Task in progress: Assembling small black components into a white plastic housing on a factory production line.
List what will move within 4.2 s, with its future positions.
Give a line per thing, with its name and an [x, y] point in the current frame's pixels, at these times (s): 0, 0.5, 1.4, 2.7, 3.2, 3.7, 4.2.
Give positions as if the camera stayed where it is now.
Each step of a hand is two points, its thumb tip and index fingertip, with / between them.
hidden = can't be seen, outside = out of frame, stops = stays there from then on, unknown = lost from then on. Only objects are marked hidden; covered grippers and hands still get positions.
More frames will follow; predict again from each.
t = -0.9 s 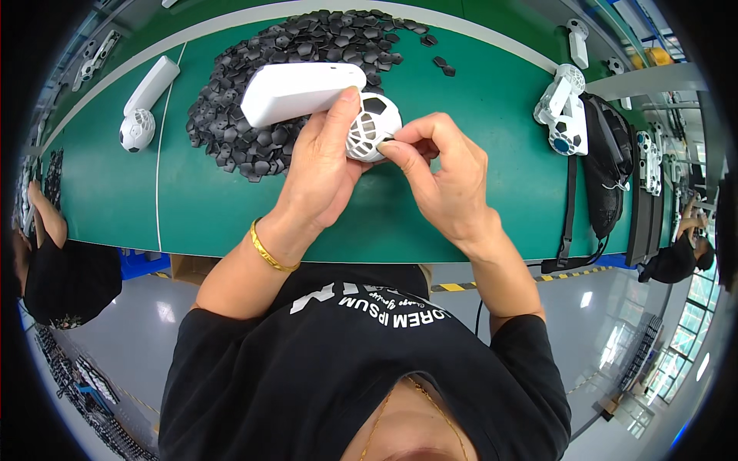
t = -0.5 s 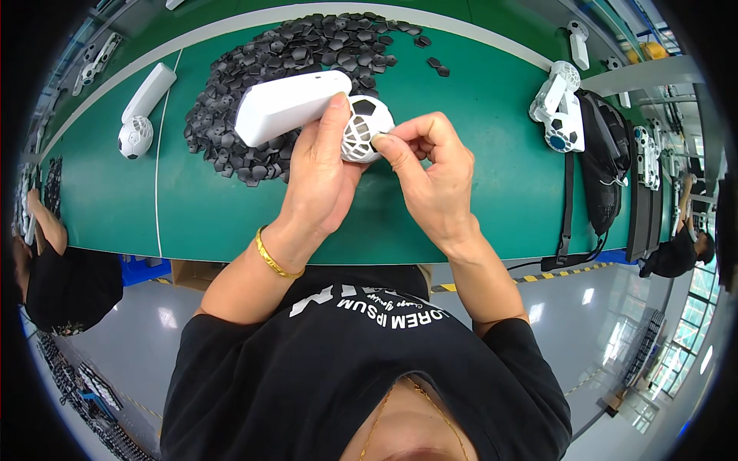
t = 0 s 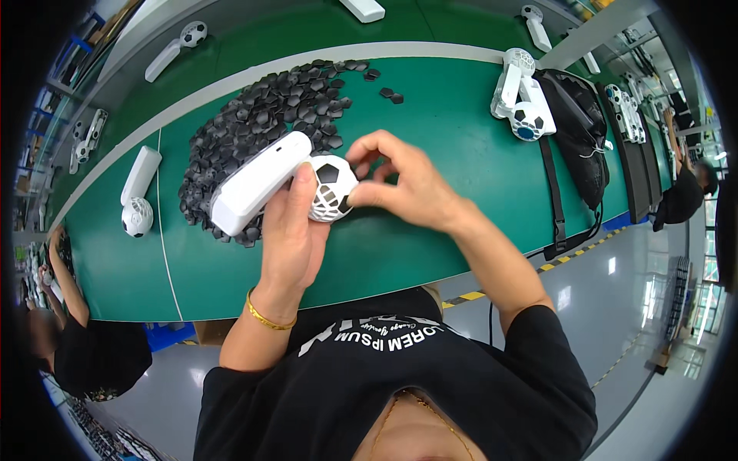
white soccer-ball fan housing: [286, 181] [246, 170] [270, 153] [277, 159] [274, 159] stops
black pentagon piece: [345, 204] [298, 177] [322, 134] [328, 137] stops
black pentagon piece: [397, 99] [399, 99] [319, 173] [322, 180] [322, 176] [323, 177] hidden
left hand: [298, 164]/[322, 153] [251, 149]/[274, 138] [272, 127]/[304, 119] [267, 139]/[313, 124] [265, 136]/[308, 123] [270, 131]/[302, 124] [269, 138]/[302, 127]
right hand: [352, 183]/[354, 157] [401, 104]/[402, 91] [325, 174]/[334, 164] [328, 181]/[344, 175] [329, 175]/[344, 168] [330, 174]/[343, 168] [329, 174]/[333, 135]

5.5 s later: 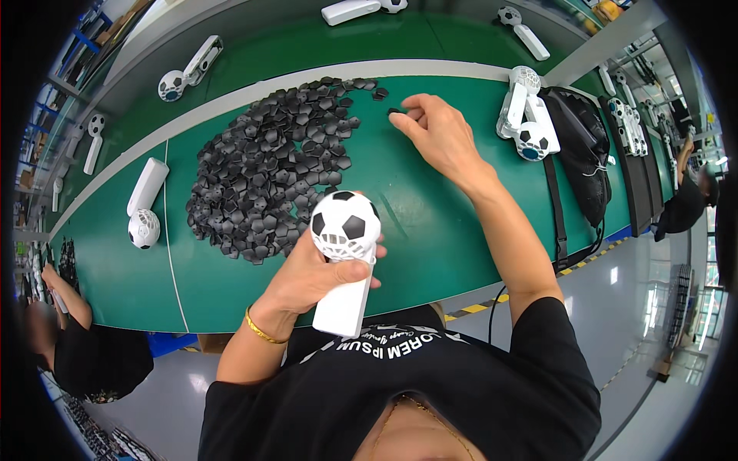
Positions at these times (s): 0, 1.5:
black pentagon piece: [394, 113] [352, 211]
left hand: [373, 271]/[371, 212] [363, 228]/[367, 204]
right hand: [391, 122]/[399, 111] [361, 207]/[363, 198]

